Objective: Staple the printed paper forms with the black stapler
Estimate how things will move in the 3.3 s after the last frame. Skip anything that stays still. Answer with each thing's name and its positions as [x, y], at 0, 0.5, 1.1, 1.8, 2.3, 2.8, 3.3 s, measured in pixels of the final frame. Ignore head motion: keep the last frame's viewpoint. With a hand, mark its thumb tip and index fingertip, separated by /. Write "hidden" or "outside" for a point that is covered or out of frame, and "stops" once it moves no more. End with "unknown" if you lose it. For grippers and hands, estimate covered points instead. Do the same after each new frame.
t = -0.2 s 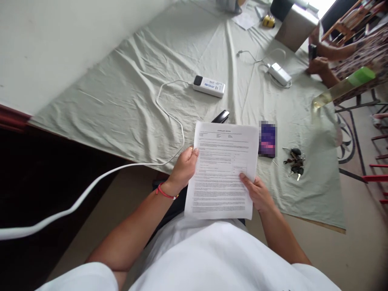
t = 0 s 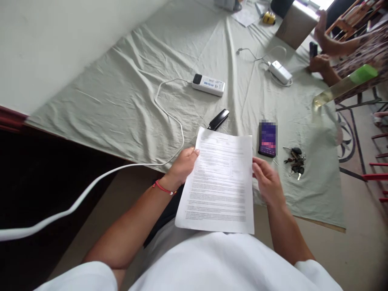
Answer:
stack of printed paper forms: [219, 180] [215, 183] [212, 184] [216, 181] [214, 187] [221, 178] [229, 160]
left hand: [206, 149]/[203, 157] [209, 146]/[208, 153] [206, 149]/[208, 152] [213, 161]/[207, 169] [205, 174]/[206, 186] [207, 175]/[209, 182] [156, 222]/[155, 223]
right hand: [252, 163]/[248, 159] [231, 111]/[228, 108] [207, 115]/[203, 111] [208, 118]/[200, 115] [225, 111]/[225, 99] [248, 169]/[240, 164] [250, 156]/[245, 154]

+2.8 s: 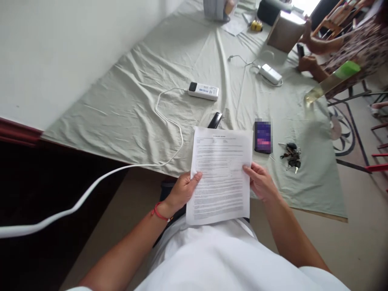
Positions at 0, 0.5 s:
stack of printed paper forms: [220, 175] [226, 158]
left hand: [206, 172]/[209, 180] [162, 221]/[161, 223]
right hand: [244, 164]/[237, 162] [245, 152]/[241, 151]

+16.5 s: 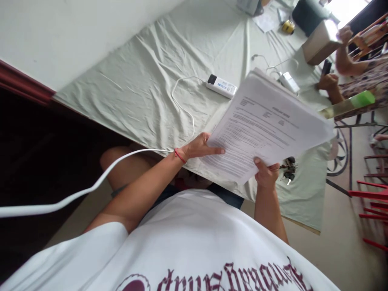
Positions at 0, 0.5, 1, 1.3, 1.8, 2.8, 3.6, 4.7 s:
stack of printed paper forms: [261, 129] [259, 133] [257, 137] [242, 141] [228, 150] [225, 153] [222, 165] [224, 171]

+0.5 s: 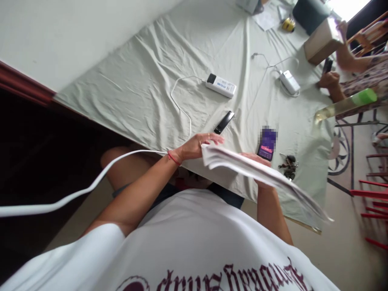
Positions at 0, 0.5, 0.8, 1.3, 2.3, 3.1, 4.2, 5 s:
stack of printed paper forms: [259, 132] [257, 136] [242, 140] [228, 149] [224, 152] [222, 165] [224, 171] [224, 172]

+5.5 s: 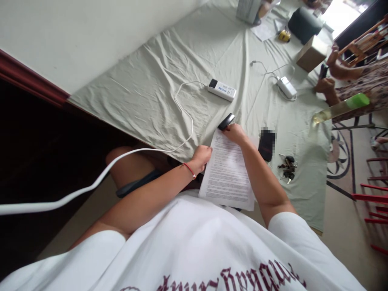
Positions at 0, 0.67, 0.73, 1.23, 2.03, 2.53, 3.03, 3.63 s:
left hand: [213, 151]/[214, 154] [214, 152]/[214, 154] [212, 153]/[213, 155] [213, 153]/[214, 154] [211, 153]/[209, 156] [223, 157]/[219, 164] [220, 165]/[214, 176] [213, 165]/[217, 168]
right hand: [223, 131]/[222, 134] [226, 132]/[226, 135] [226, 131]/[226, 135] [224, 109]/[232, 107] [220, 120]/[224, 111] [220, 121]/[222, 111] [239, 117]/[246, 108] [246, 163]/[243, 159]

